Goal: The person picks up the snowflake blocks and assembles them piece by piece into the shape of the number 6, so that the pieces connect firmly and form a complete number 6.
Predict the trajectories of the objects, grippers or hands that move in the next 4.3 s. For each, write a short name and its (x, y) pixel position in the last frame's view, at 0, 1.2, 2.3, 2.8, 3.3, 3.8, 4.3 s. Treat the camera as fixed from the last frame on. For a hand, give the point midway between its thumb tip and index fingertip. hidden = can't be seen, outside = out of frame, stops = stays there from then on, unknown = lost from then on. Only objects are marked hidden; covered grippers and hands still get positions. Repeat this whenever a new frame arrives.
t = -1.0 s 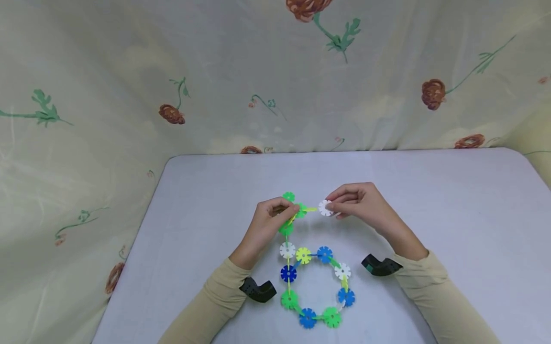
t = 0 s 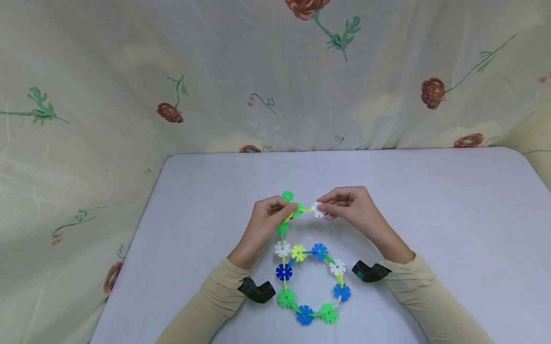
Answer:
white snowflake block: (318, 209) (315, 206) (313, 206) (312, 205) (321, 220) (323, 221) (319, 214)
right hand: (322, 203) (319, 198) (318, 200) (317, 195) (301, 196) (292, 195) (300, 195)

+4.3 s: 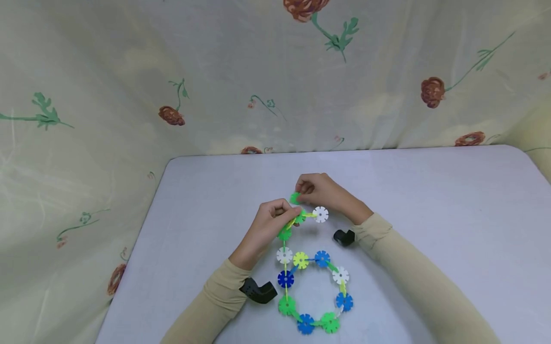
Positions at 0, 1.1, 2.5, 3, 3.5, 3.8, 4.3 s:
multicolored snowflake block assembly: (307, 273) (309, 271) (305, 269) (309, 269) (307, 266) (306, 265) (308, 253)
white snowflake block: (320, 214) (318, 210) (315, 210) (320, 206) (316, 207) (314, 209) (313, 201)
green snowflake block: (295, 199) (333, 207) (325, 211) (331, 205) (327, 207) (325, 209) (324, 201)
right hand: (301, 195) (339, 206) (330, 211) (335, 205) (335, 226) (329, 255) (331, 245)

